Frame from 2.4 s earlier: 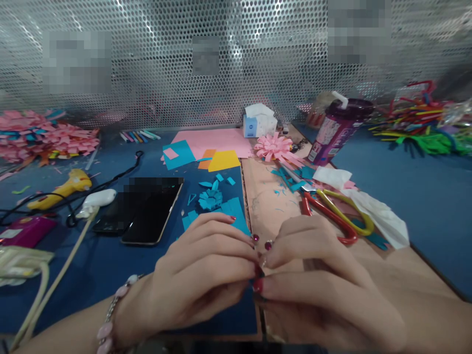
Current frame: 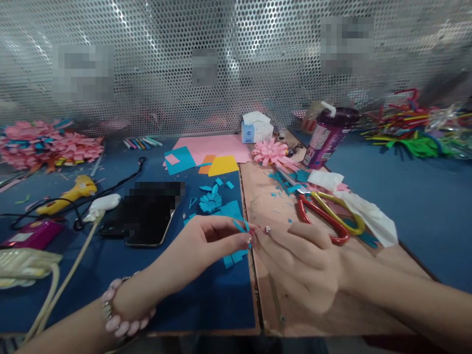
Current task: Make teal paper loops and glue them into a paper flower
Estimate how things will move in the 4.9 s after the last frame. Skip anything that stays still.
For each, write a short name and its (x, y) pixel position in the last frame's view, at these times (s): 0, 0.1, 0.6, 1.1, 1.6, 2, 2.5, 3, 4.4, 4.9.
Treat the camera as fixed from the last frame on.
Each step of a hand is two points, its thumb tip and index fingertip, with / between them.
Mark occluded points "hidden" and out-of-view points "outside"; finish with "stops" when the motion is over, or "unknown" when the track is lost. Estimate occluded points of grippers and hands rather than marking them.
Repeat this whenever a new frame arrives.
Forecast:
thin teal paper loop strip: (243, 227) (240, 224) (239, 212) (239, 223) (240, 222) (239, 224) (239, 226) (238, 228) (241, 224) (242, 216)
left hand: (250, 238)/(257, 235) (249, 235)/(253, 236) (240, 216)/(242, 224) (245, 231)/(246, 239) (242, 233)/(248, 238) (243, 235)/(248, 241) (239, 240)/(245, 246) (239, 241)/(246, 248) (245, 232)/(242, 250) (239, 223)/(239, 220)
right hand: (270, 264)/(254, 257) (273, 254)/(252, 246) (254, 223)/(244, 214) (247, 223)/(238, 216) (248, 222)/(240, 222) (246, 223)/(241, 223) (239, 229)/(236, 228) (241, 228)/(235, 229) (245, 218)/(240, 224) (247, 213)/(242, 219)

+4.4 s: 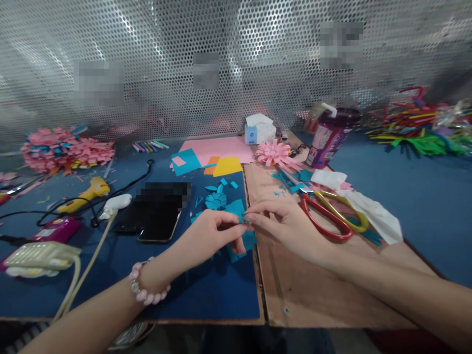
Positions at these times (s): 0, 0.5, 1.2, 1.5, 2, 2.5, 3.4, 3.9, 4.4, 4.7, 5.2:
thin teal paper loop strip: (245, 220) (246, 213) (247, 213) (246, 213) (245, 212) (245, 213) (245, 214) (239, 207) (188, 203) stops
left hand: (249, 227)/(247, 245) (244, 219)/(243, 218) (242, 216)/(244, 212) (243, 216)/(243, 214) (241, 214)/(242, 215) (242, 214)/(242, 216) (243, 213)/(240, 221) (195, 176)/(197, 189) (176, 219)/(179, 221) (177, 228)/(184, 223) (177, 343)/(189, 273)
right hand: (249, 215)/(244, 220) (251, 210)/(247, 216) (250, 212)/(246, 219) (250, 213)/(245, 219) (248, 214)/(244, 218) (249, 215)/(248, 220) (248, 213)/(248, 221) (241, 205)/(242, 215) (190, 198)/(193, 199) (192, 197)/(194, 198) (218, 185)/(216, 189)

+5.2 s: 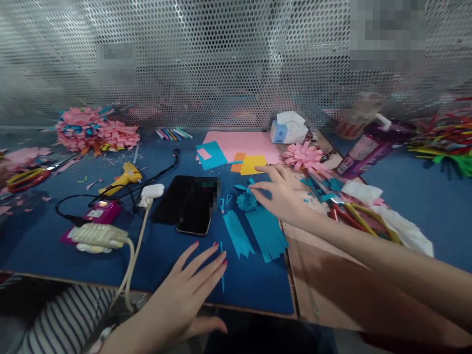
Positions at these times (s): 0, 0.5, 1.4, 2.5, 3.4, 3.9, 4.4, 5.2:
thin teal paper loop strip: (222, 266) (225, 266) (240, 178) (260, 200) (259, 200) (260, 200) (262, 202) (284, 225)
wider teal paper strip: (235, 163) (235, 163) (235, 163) (235, 163) (235, 163) (234, 161) (255, 171) (309, 199)
small teal paper scrap: (250, 185) (267, 186) (323, 196) (324, 199) (324, 199) hidden hidden hidden
left hand: (223, 324)/(228, 268) (219, 283)/(232, 281) (238, 173)/(240, 175) (262, 200)/(262, 208) (263, 201)/(263, 209) (264, 203)/(266, 210) (267, 206)/(270, 209) (285, 227)/(287, 234)
right hand: (255, 188)/(250, 191) (273, 188)/(267, 190) (325, 196)/(321, 199) (274, 216)/(271, 222) (269, 198)/(261, 209) (232, 166)/(233, 160) (282, 175)/(278, 178) (305, 251)/(299, 259)

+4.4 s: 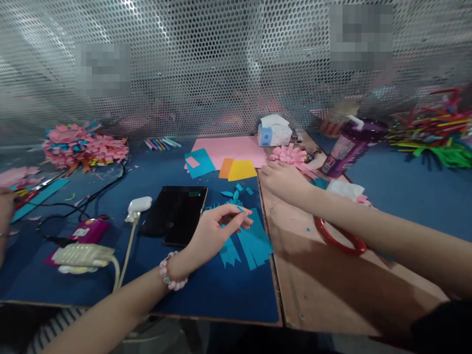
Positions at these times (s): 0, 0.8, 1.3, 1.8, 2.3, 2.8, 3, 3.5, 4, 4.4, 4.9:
thin teal paper loop strip: (243, 209) (263, 232) (265, 242) (272, 268) (273, 272) (267, 246) (264, 235) (261, 229) stops
wider teal paper strip: (242, 178) (290, 202) stops
left hand: (247, 214)/(251, 216) (264, 233)/(267, 241) (253, 222)/(262, 217) (265, 276)/(265, 274) (266, 280)/(267, 278) (265, 257)/(262, 255) (261, 238)/(258, 237) (258, 228)/(254, 227) (261, 232)/(255, 228) stops
right hand: (266, 180)/(263, 182) (281, 257)/(279, 265) (283, 260)/(281, 264) (282, 271)/(282, 274) (283, 279)/(278, 276) (273, 249)/(271, 249) (268, 233)/(269, 236) (266, 227)/(264, 230) stops

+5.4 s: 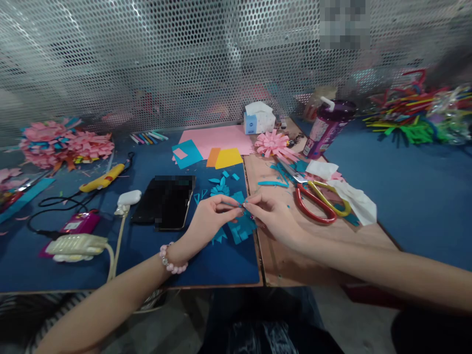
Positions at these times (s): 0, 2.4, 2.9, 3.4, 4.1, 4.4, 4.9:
yellow hot glue gun: (104, 178) hidden (109, 178) (143, 141) (229, 137) (273, 181) (266, 217)
thin teal paper loop strip: (243, 206) hidden hidden hidden (200, 146) (201, 159) (221, 176)
right hand: (245, 203)/(248, 208) (255, 195)/(249, 196) (255, 195)/(248, 196) (241, 211)/(231, 212) (226, 138)/(215, 133) (262, 183)/(251, 176) (256, 233)/(253, 231)

